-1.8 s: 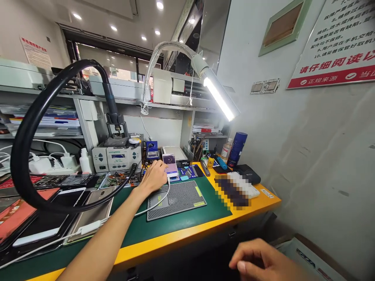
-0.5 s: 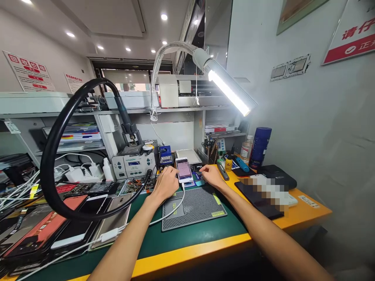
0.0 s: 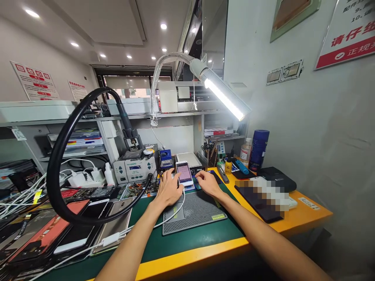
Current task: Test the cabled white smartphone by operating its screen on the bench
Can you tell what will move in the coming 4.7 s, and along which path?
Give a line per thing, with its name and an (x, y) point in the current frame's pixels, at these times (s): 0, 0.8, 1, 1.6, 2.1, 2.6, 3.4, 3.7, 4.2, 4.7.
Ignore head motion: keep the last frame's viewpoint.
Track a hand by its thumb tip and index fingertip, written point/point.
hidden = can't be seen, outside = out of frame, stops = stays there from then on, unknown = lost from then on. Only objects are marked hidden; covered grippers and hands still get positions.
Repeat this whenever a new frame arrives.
left hand: (180, 184)/(181, 173) (176, 180)/(178, 172) (173, 179)/(177, 174) (178, 178)/(177, 167) (188, 186)/(182, 163) (190, 173)/(184, 156) (182, 162)/(183, 165) (174, 160)/(173, 166) (171, 168)/(172, 170) (167, 168)/(169, 175)
right hand: (199, 178)/(195, 178) (199, 179)/(195, 180) (199, 178)/(195, 178) (195, 175)/(199, 157) (186, 181)/(190, 160) (188, 178)/(192, 160) (194, 180)/(192, 163) (195, 180)/(192, 168) (191, 181)/(189, 171) (190, 180)/(189, 169)

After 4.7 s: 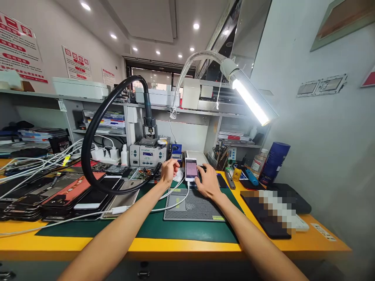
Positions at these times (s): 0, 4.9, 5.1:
left hand: (177, 160)/(178, 167) (191, 182)/(189, 169) (192, 182)/(190, 168)

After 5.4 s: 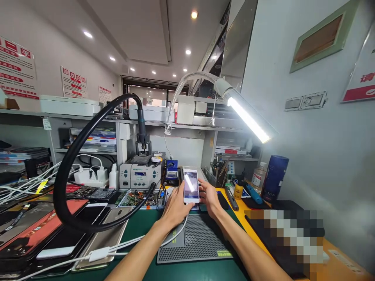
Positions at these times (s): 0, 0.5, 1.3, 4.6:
left hand: (192, 203)/(186, 182) (192, 202)/(186, 179) (192, 203)/(186, 179) (189, 204)/(183, 203)
right hand: (200, 184)/(196, 179) (200, 183)/(198, 174) (200, 184)/(197, 175) (196, 195)/(193, 191)

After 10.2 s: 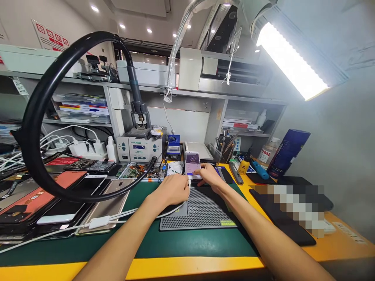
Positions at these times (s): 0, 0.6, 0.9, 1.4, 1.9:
right hand: (193, 173)/(192, 170) (197, 169)/(196, 169) (197, 169)/(196, 168) (198, 168)/(198, 164) (203, 165)/(202, 163)

